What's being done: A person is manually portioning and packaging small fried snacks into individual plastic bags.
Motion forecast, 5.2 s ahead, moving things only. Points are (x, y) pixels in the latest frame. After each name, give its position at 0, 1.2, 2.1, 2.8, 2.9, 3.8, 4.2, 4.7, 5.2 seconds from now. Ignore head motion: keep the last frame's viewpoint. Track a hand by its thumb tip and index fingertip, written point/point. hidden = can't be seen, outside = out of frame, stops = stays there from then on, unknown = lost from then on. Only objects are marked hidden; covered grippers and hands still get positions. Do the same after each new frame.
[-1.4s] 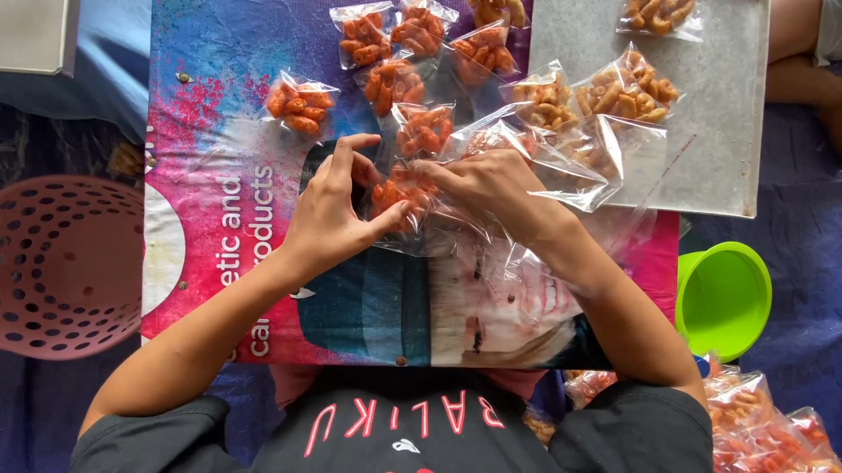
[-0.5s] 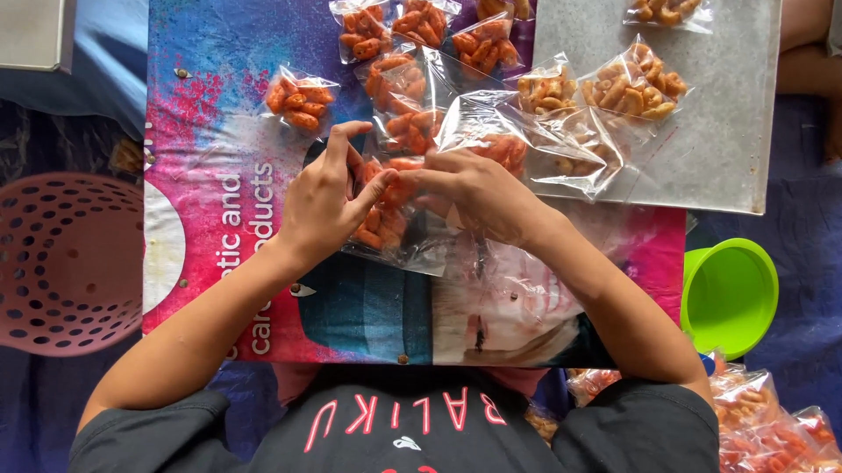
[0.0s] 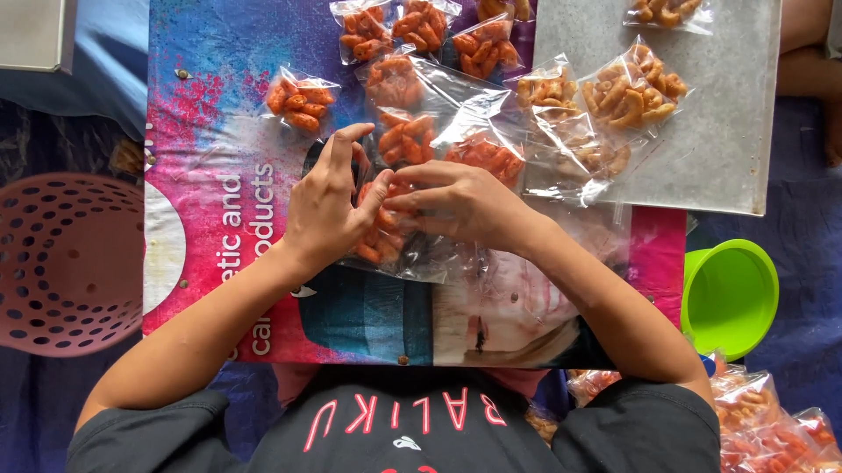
large clear plastic bag: (476, 181) (480, 191) (479, 197) (472, 206) (473, 205) (469, 211) (471, 211) (468, 214) (469, 218)
small packet of orange snacks: (379, 242) (370, 258) (368, 259) (360, 273) (361, 272) (361, 273) stops
small packet of orange snacks: (392, 200) (387, 219) (380, 228) (374, 244) (374, 244) (372, 245) (371, 247) stops
small packet of orange snacks: (407, 139) (395, 146) (389, 193) (382, 213) (382, 211) (381, 213) (382, 218) stops
small packet of orange snacks: (487, 159) (487, 159) (487, 159) hidden hidden (398, 169) (384, 178) (385, 182) (393, 176)
left hand: (385, 175)/(370, 126) (368, 170)/(367, 127) (361, 162)/(354, 119) (377, 177)/(355, 120) (377, 177)/(355, 120) (368, 166)/(363, 128) (385, 178)/(369, 125) stops
right hand: (403, 224)/(392, 208) (419, 177)/(397, 146) (410, 220)/(386, 189) (411, 227)/(387, 202) (413, 217)/(391, 193) (420, 210)/(395, 167) (406, 208)/(390, 158) (398, 209)/(396, 169) (397, 202)/(409, 160)

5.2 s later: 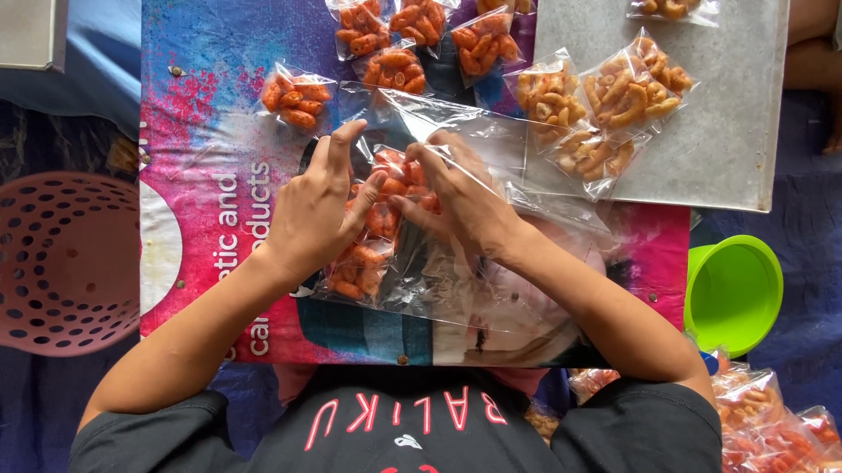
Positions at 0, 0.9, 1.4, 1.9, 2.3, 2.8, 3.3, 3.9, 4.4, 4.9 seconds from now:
large clear plastic bag: (467, 217) (466, 229) (465, 232) (465, 223) (463, 227) (464, 229) (463, 228) (469, 233) (468, 234) (488, 240)
small packet of orange snacks: (355, 280) (346, 292) (346, 295) (353, 298) (353, 294) (354, 297) stops
small packet of orange snacks: (368, 252) (359, 264) (358, 266) (362, 267) (363, 266) (364, 270) stops
small packet of orange snacks: (379, 221) (369, 235) (368, 237) (371, 237) (374, 235) (374, 241) (368, 244) stops
small packet of orange snacks: (389, 175) (373, 200) (373, 201) (374, 206) (374, 205) (370, 211) stops
small packet of orange snacks: (421, 193) (431, 192) (421, 172) (406, 175) (392, 171) (376, 178) (377, 181) (408, 165) stops
small packet of orange snacks: (295, 99) (295, 99) (295, 99) (295, 99) (295, 99) (295, 99) (295, 99) (284, 117) (289, 116) (321, 143)
left hand: (383, 176)/(362, 120) (368, 175)/(354, 120) (367, 173)/(354, 119) (377, 173)/(369, 137) (389, 182)/(378, 128) (400, 199)/(377, 128) (356, 153)/(361, 109) (303, 128)/(290, 74) (314, 135)/(290, 72) (342, 176)/(273, 128)
right hand: (394, 201)/(406, 158) (409, 206)/(399, 166) (433, 220)/(416, 154) (405, 192)/(390, 145) (422, 178)/(402, 147) (397, 209)/(372, 152) (394, 204)/(372, 169) (403, 208)/(392, 143) (445, 224)/(409, 165) (573, 250)/(535, 224)

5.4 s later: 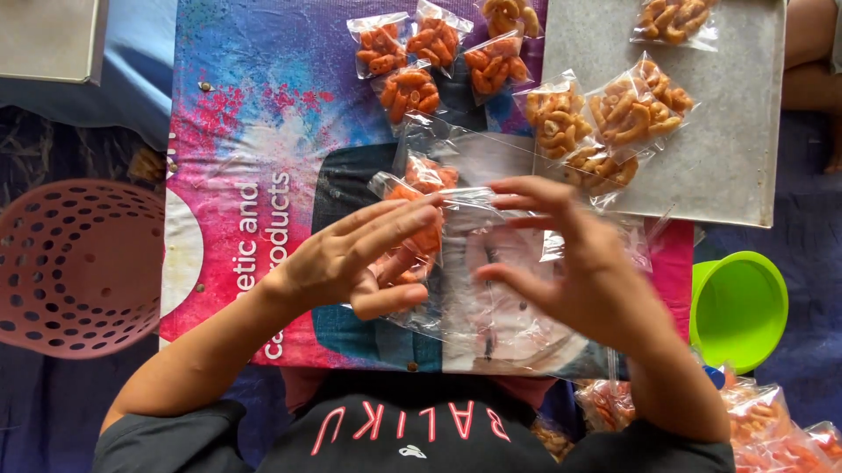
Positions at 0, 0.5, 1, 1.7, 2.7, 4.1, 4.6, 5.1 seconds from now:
small packet of orange snacks: (414, 223) (435, 240) (427, 249) (427, 266) (429, 259) (453, 239) (696, 266) (621, 243)
left hand: (416, 254)/(423, 282) (425, 268)/(410, 186) (428, 255)/(431, 226) (425, 258)/(441, 236) (428, 271)/(396, 277) (409, 250)/(406, 205) (435, 256)/(437, 258) (428, 238)/(443, 183)
right hand: (489, 279)/(510, 191) (458, 265)/(465, 215) (444, 246)/(444, 230) (452, 242)/(452, 252) (447, 255)/(450, 275) (481, 257)/(489, 196) (708, 253)/(666, 241) (640, 243)/(632, 224)

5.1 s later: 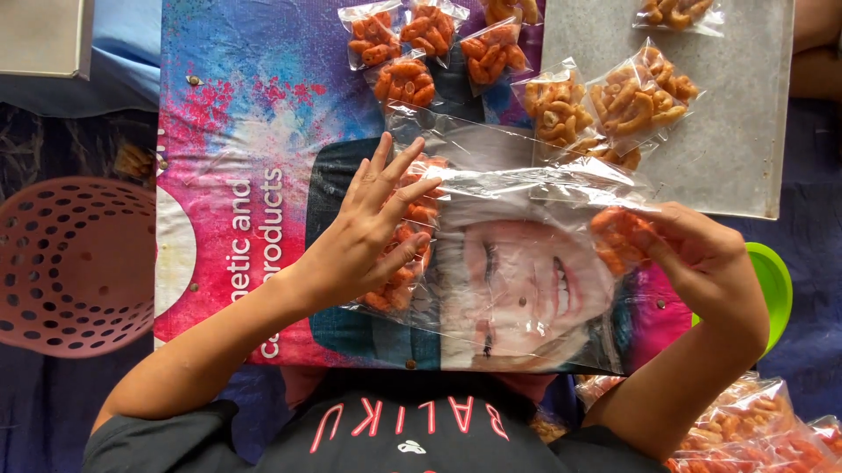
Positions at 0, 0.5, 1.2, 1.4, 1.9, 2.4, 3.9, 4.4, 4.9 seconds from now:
large clear plastic bag: (504, 243) (497, 239) (498, 255) (495, 252) (495, 250) (489, 255) (478, 236) (477, 224) (475, 223)
small packet of orange snacks: (624, 238) (553, 240) (456, 196) (445, 195) (435, 177) (413, 168) (391, 146) (393, 135) (392, 134)
left hand: (425, 235)/(439, 179) (422, 232)/(425, 170) (412, 220)/(417, 170) (414, 219)/(418, 171) (418, 221)/(428, 167) (438, 261)/(429, 164) (432, 280)/(415, 151) (398, 216)/(405, 145) (399, 223)/(402, 148)
right hand: (643, 237)/(635, 218) (586, 255)/(576, 204) (458, 205)/(462, 186) (457, 196)/(453, 197) (452, 196)/(450, 171) (448, 221)/(429, 177) (427, 251)/(403, 246) (428, 267)/(396, 263) (447, 251)/(427, 244)

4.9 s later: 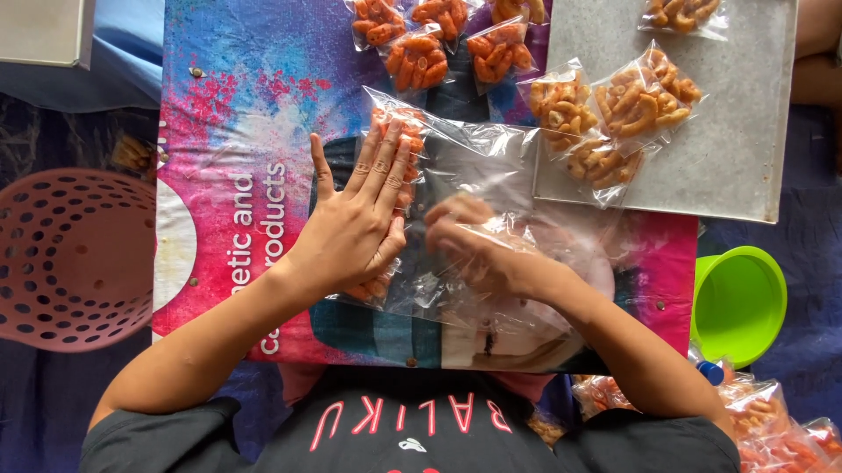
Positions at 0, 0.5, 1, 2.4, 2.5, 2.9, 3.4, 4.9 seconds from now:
large clear plastic bag: (480, 221) (478, 222) (469, 226) (462, 227) (461, 226) (457, 227) (452, 229) (409, 180)
small packet of orange snacks: (399, 130) (385, 135) (376, 137) (355, 134) (355, 134) (356, 133) (355, 135) (332, 86)
small packet of orange snacks: (499, 51) (499, 51) (499, 51) (449, 30) (433, 28) hidden hidden hidden
small packet of orange snacks: (378, 20) (378, 20) (378, 20) (378, 20) (378, 20) (365, 26) (392, 39) hidden
small packet of orange snacks: (416, 62) (416, 62) (416, 62) (416, 62) (416, 62) (386, 71) (418, 91) (607, 201)
left hand: (404, 220)/(408, 144) (422, 236)/(415, 153) (421, 257)/(411, 161) (417, 264)/(403, 165) (417, 264)/(403, 165) (416, 265)/(404, 166) (413, 269)/(403, 166) (466, 256)/(470, 187)
right hand: (450, 249)/(430, 241) (420, 244)/(410, 178) (484, 254)/(433, 217) (460, 18)/(435, 20) (425, 39)/(415, 15) (408, 117)/(347, 13) (429, 116)/(387, 56) (626, 233)/(599, 180)

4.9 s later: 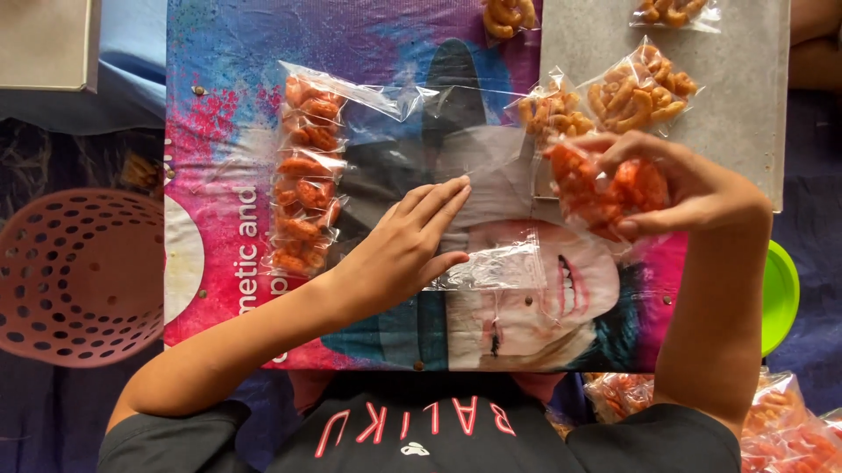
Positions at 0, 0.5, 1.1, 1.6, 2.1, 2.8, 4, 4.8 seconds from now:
large clear plastic bag: (408, 184) (408, 185) (425, 183) (434, 181) (438, 179) stops
small packet of orange snacks: (313, 97) (313, 97) (313, 97) (350, 98) (351, 95) stops
small packet of orange snacks: (603, 197) (525, 203) (457, 225) (447, 229) (432, 228) (396, 225) (387, 242) (390, 242)
left hand: (467, 257)/(468, 189) (473, 254)/(477, 195) (450, 249)/(496, 204) (394, 183)/(384, 110) (385, 184)/(382, 114) (387, 188)/(383, 115) (407, 197)/(380, 116) (393, 190)/(383, 117)
right hand: (624, 228)/(595, 176) (540, 198)/(513, 165) (465, 210)/(450, 162) (490, 177)/(489, 140) (446, 226)/(437, 189) (414, 238)/(396, 224) (456, 272)/(435, 223) (402, 230)/(391, 187)

